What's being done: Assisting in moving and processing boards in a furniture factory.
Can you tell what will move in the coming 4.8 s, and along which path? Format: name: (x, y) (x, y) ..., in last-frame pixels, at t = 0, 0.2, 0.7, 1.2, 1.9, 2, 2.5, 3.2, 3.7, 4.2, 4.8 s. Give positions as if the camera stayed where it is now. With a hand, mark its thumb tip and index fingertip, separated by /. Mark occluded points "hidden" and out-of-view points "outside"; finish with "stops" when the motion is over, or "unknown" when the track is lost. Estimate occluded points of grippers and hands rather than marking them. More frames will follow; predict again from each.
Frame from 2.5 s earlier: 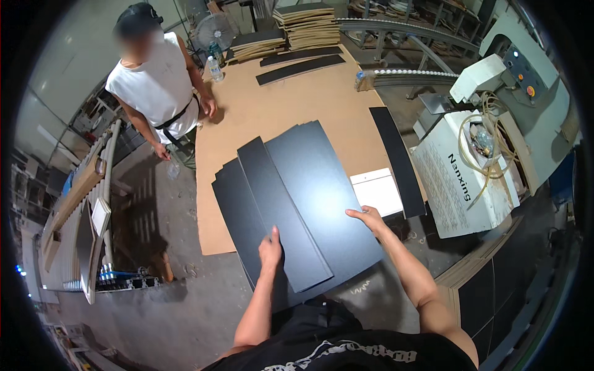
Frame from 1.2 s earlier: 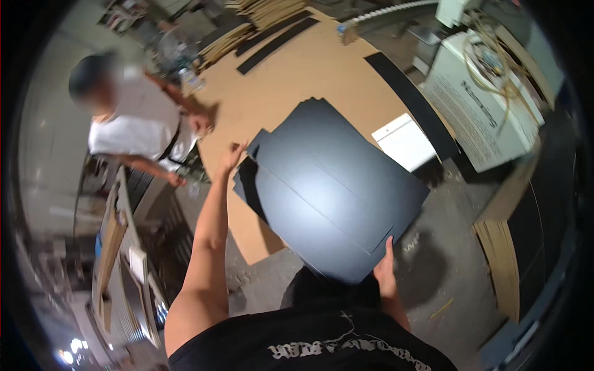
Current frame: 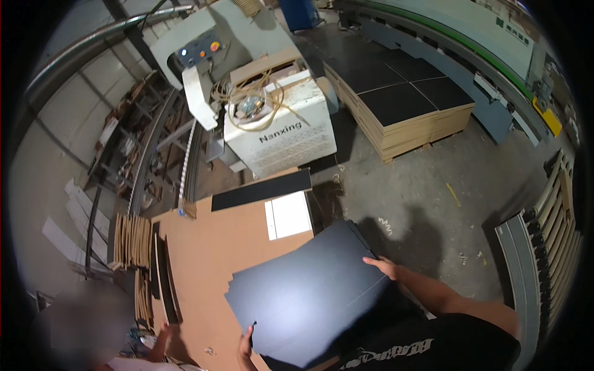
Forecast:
stack of dark laminated boards: (306, 295) (311, 292) (381, 232) (427, 153) (421, 99) (417, 90) (396, 55) (372, 49) (354, 39) (332, 35) (309, 28)
left hand: (251, 325)/(256, 323) (244, 321)/(252, 318) (308, 263)/(309, 260) (379, 132)/(377, 138) (394, 66)/(398, 74) (391, 59)/(395, 67) (372, 43)/(378, 48) (347, 40)/(351, 45) (335, 35)/(337, 42) (309, 35)/(311, 39) (287, 37)/(289, 39)
right hand: (370, 257)/(373, 258) (368, 258)/(364, 266) (456, 209)/(447, 214) (501, 172)/(489, 174) (479, 136)/(477, 146) (473, 127)/(471, 135) (437, 69)/(439, 80) (410, 56)/(411, 65) (382, 39)/(386, 47) (365, 34)/(365, 39) (331, 19)/(333, 24)

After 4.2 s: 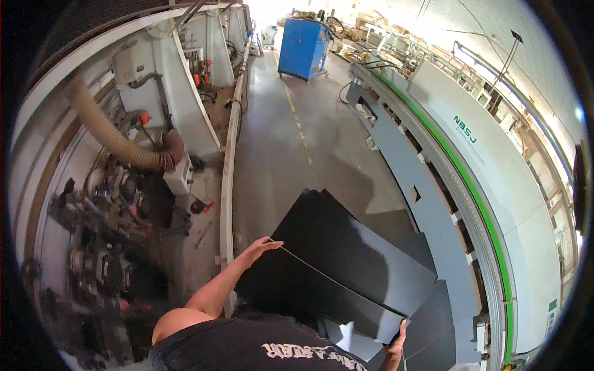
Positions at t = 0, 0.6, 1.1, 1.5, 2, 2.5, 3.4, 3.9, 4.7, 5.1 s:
stack of dark laminated boards: (336, 274) (291, 166) (293, 115) (291, 93) (294, 70) (282, 60) (266, 42) (263, 37) (271, 33) (278, 31)
left hand: (277, 243)/(279, 244) (230, 164)/(234, 164) (245, 115)/(244, 120) (253, 89)/(251, 95) (265, 62)/(265, 68) (257, 57)/(255, 62) (248, 40)/(248, 43) (249, 33)/(248, 36) (261, 29)/(261, 32) (269, 28)/(268, 30)
right hand: (405, 322)/(395, 316) (357, 182)/(351, 188) (347, 114)/(337, 124) (335, 90)/(331, 99) (327, 74)/(323, 80) (309, 58)/(306, 63) (286, 41)/(285, 45) (283, 39)/(280, 41) (288, 35)/(286, 37) (293, 33)/(292, 35)

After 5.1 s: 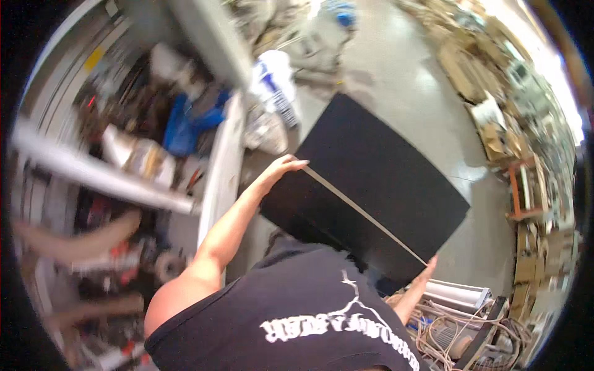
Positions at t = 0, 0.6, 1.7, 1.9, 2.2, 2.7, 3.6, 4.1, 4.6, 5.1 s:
stack of dark laminated boards: (364, 195) (400, 88) (394, 27) (391, 21) (389, 11) outside outside outside outside outside
left hand: (299, 165)/(298, 169) (354, 66)/(352, 71) (370, 15)/(370, 19) (369, 11)/(369, 16) (363, 3)/(363, 7) outside outside outside outside outside
right hand: (436, 249)/(427, 240) (452, 121)/(443, 119) (420, 35)/(417, 40) (416, 28)/(413, 31) (411, 14)/(407, 16) outside/(390, 3) outside outside outside outside

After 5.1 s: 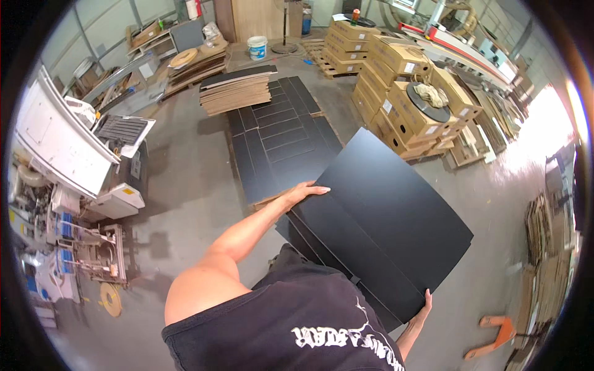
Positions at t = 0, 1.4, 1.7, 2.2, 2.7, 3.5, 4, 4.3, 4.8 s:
stack of dark laminated boards: (376, 227) (360, 62) (349, 50) (339, 36) (312, 33) (309, 34) (319, 47) (322, 67) (303, 88)
left hand: (329, 191)/(323, 184) (342, 83)/(338, 90) (338, 67)/(333, 76) (337, 39)/(331, 52) (309, 35)/(305, 48) (317, 34)/(314, 46) (327, 54)/(325, 66) (330, 82)/(330, 90) (312, 107)/(314, 110)
right hand: (430, 289)/(426, 282) (382, 55)/(377, 58) (371, 42)/(368, 46) (367, 16)/(368, 20) (335, 13)/(336, 17) (320, 20)/(321, 24) (328, 31)/(326, 35) (325, 46)/(323, 50) (300, 68)/(300, 72)

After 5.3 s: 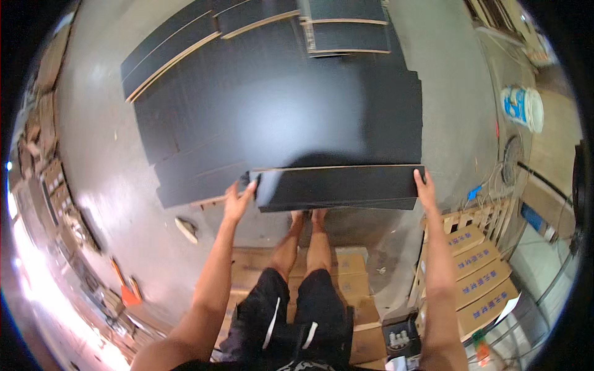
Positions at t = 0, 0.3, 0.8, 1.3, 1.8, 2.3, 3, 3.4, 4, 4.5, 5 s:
stack of dark laminated boards: (334, 144) (340, 142) (320, 138) (314, 133) (325, 142) (331, 132) stops
left hand: (256, 184)/(239, 180) (280, 180)/(259, 179) (261, 226)/(255, 224) (256, 260)/(258, 262) (236, 298)/(240, 298) (190, 297)/(196, 296) (176, 309)/(181, 307) (147, 294)/(152, 292) (135, 290)/(139, 290) (110, 276)/(114, 275) (89, 240)/(92, 240)
right hand: (420, 171)/(426, 166) (422, 167)/(430, 163) (344, 195)/(331, 152) (343, 200)/(330, 162) (352, 175)/(341, 133) (364, 259)/(364, 253) (140, 207)/(147, 200) (131, 227)/(136, 220) (114, 219)/(119, 216) (95, 205)/(100, 201) (119, 233)/(123, 232)

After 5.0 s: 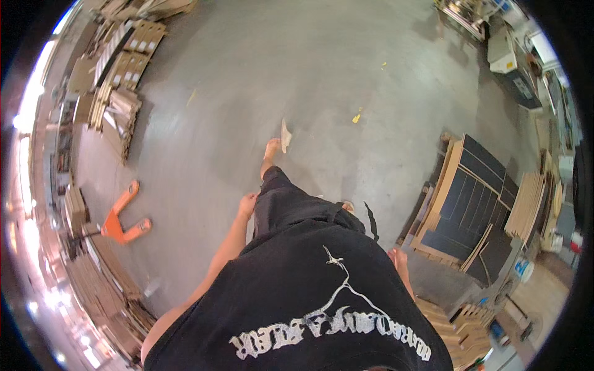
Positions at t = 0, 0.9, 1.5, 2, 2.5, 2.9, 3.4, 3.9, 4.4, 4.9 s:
left hand: (259, 195)/(258, 197) (258, 102)/(257, 105) (239, 117)/(235, 120) (378, 152)/(376, 151) (397, 206)/(392, 201) (446, 236)/(448, 231) (482, 272)/(482, 269) (479, 282)/(475, 282) (518, 287)/(516, 286) (496, 300)/(494, 302)
right hand: (395, 246)/(392, 246) (318, 229)/(321, 226) (303, 227)/(308, 227) (207, 209)/(204, 209) (351, 304)/(353, 300) (402, 315)/(405, 312) (462, 335)/(463, 333) (497, 335)/(497, 333) (505, 325)/(505, 322) (537, 291)/(537, 287)

